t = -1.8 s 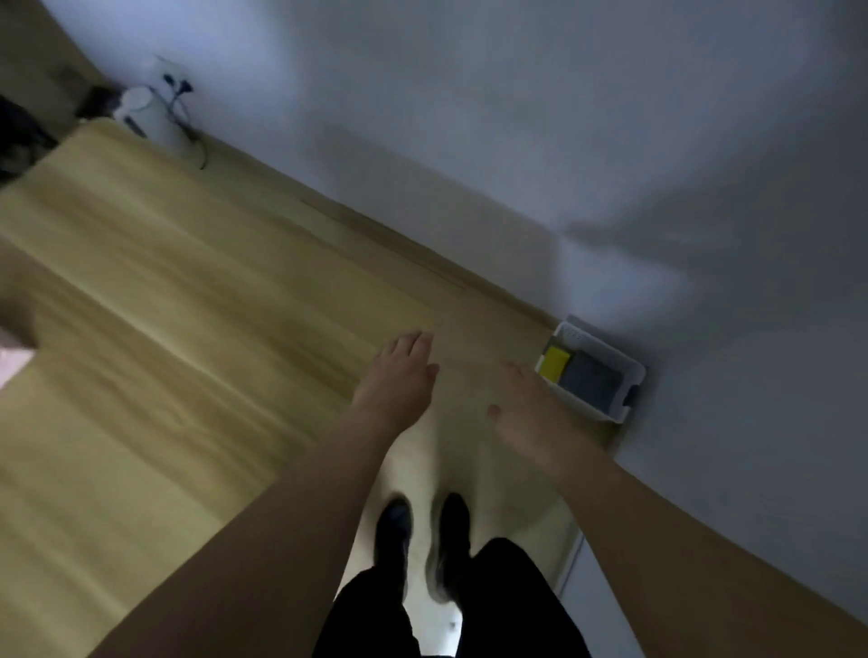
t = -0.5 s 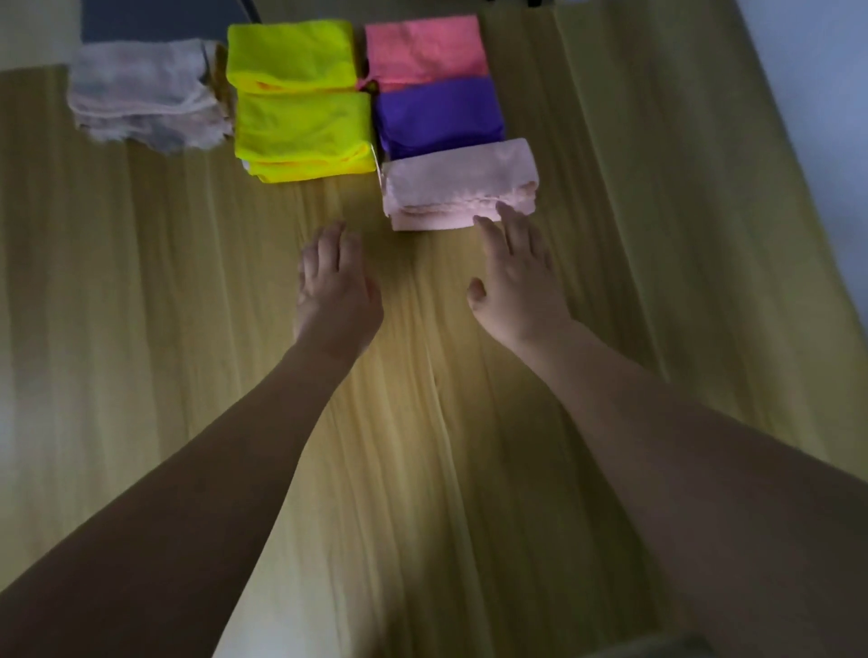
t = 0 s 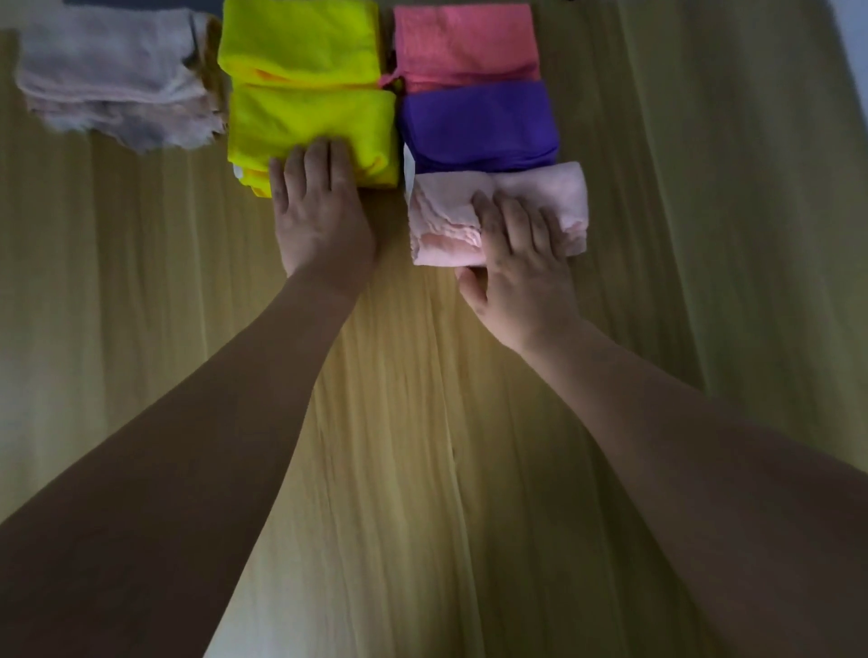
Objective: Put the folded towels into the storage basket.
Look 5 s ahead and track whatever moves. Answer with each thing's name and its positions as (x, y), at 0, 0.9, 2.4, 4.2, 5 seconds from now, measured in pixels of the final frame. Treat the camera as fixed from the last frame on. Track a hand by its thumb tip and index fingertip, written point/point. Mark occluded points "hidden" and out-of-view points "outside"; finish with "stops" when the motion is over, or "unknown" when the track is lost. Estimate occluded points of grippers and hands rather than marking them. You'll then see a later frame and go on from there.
yellow folded towel: (315, 136) (482, 343) outside (762, 595) (797, 626)
pale pink folded towel: (498, 214) (621, 342) outside (763, 637) (736, 561)
left hand: (341, 191)/(328, 140) (475, 366)/(476, 342) outside (756, 593)/(758, 576) (798, 559)/(783, 553)
right hand: (466, 264)/(489, 199) (617, 365)/(638, 349) outside (804, 655)/(789, 647) (762, 571)/(749, 566)

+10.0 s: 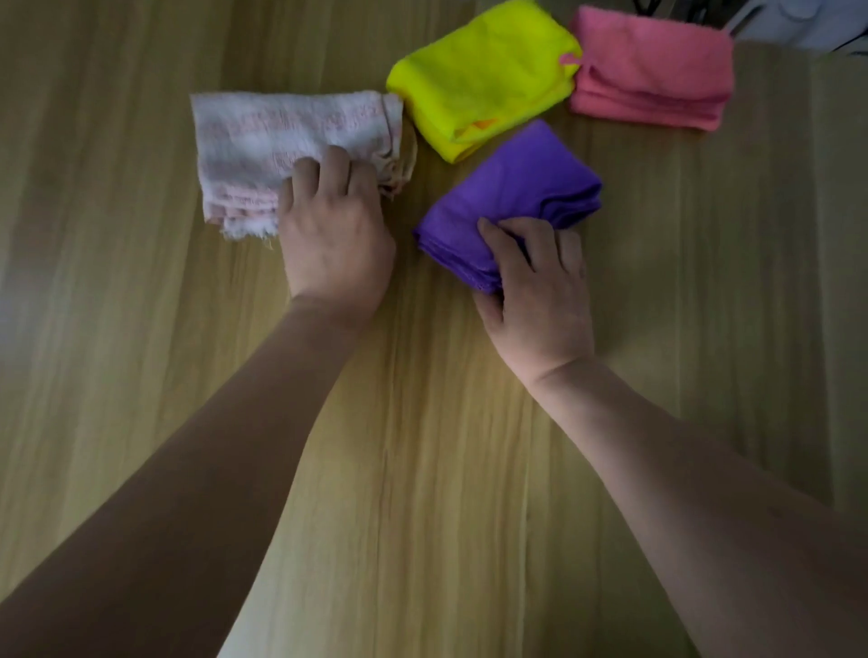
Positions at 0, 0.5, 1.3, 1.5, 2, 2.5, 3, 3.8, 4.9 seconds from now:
purple folded towel: (510, 201) (681, 421) outside outside outside outside outside outside outside
white and pink striped towel: (298, 156) (497, 401) outside outside outside outside outside outside outside
left hand: (342, 205)/(348, 201) (540, 419)/(532, 401) outside outside outside outside outside outside outside
right hand: (482, 278)/(492, 224) (696, 515)/(677, 452) outside outside outside outside outside outside outside

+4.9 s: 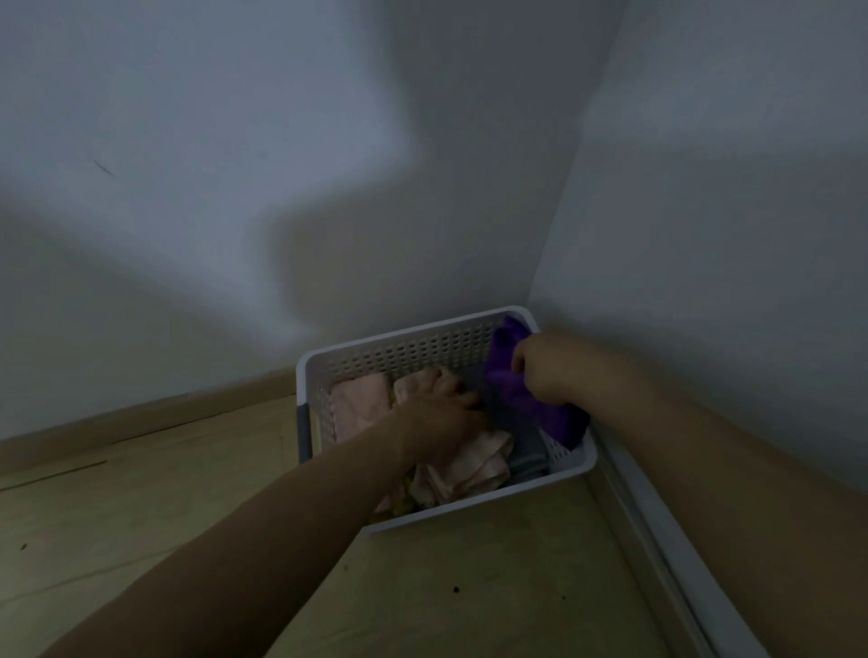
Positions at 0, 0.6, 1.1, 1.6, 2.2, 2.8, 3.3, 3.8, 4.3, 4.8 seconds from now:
purple folded towel: (529, 384) (478, 395) (489, 400) stops
white and pink striped towel: (450, 445) (437, 438) (424, 427) stops
left hand: (458, 441)/(492, 414) (423, 438)/(426, 383) (398, 401)/(392, 365) unknown
right hand: (525, 376)/(523, 362) (495, 390)/(475, 373) (494, 412)/(495, 373) unknown

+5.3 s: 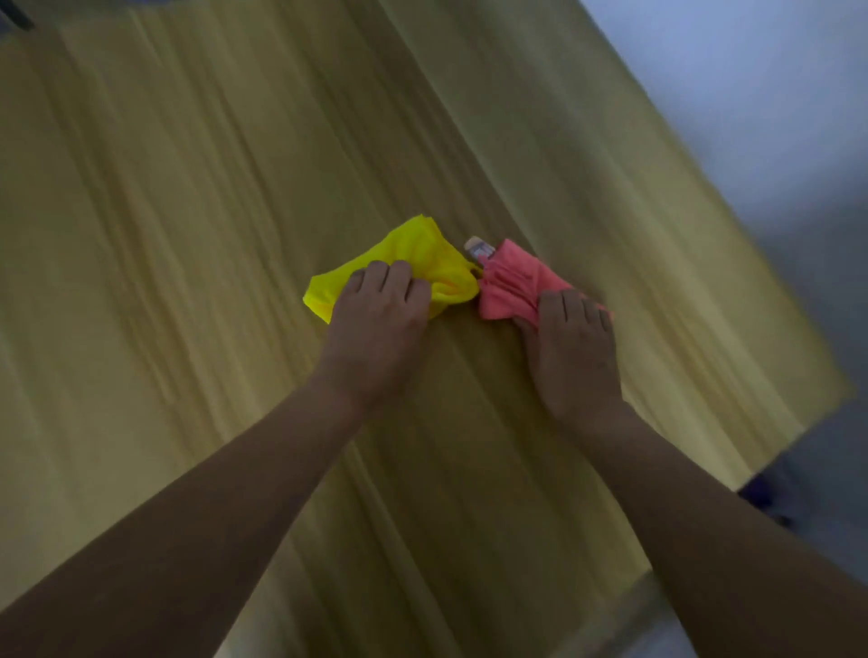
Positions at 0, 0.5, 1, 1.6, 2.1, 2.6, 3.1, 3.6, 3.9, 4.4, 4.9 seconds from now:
yellow folded towel: (396, 271) (733, 441) (766, 430) outside (820, 456) (745, 439) (713, 446) (706, 447) stops
coral pink folded towel: (532, 289) outside outside outside (845, 525) (755, 489) (743, 500) stops
left hand: (406, 302)/(407, 304) (747, 490)/(738, 479) (791, 467)/(812, 470) outside (833, 444)/(834, 440) (760, 432)/(755, 427) (716, 459)/(719, 449) (727, 454)/(730, 443) (718, 464)/(731, 446) (712, 463)/(723, 443) (746, 462)/(755, 441)
right hand: (525, 317)/(546, 307) (856, 512)/outside outside outside (848, 522)/(840, 532) (773, 493)/(760, 492) (756, 507)/(749, 506) (745, 488)/(772, 488) (736, 487)/(753, 490) (735, 485)/(750, 487) (754, 488)/(774, 490)

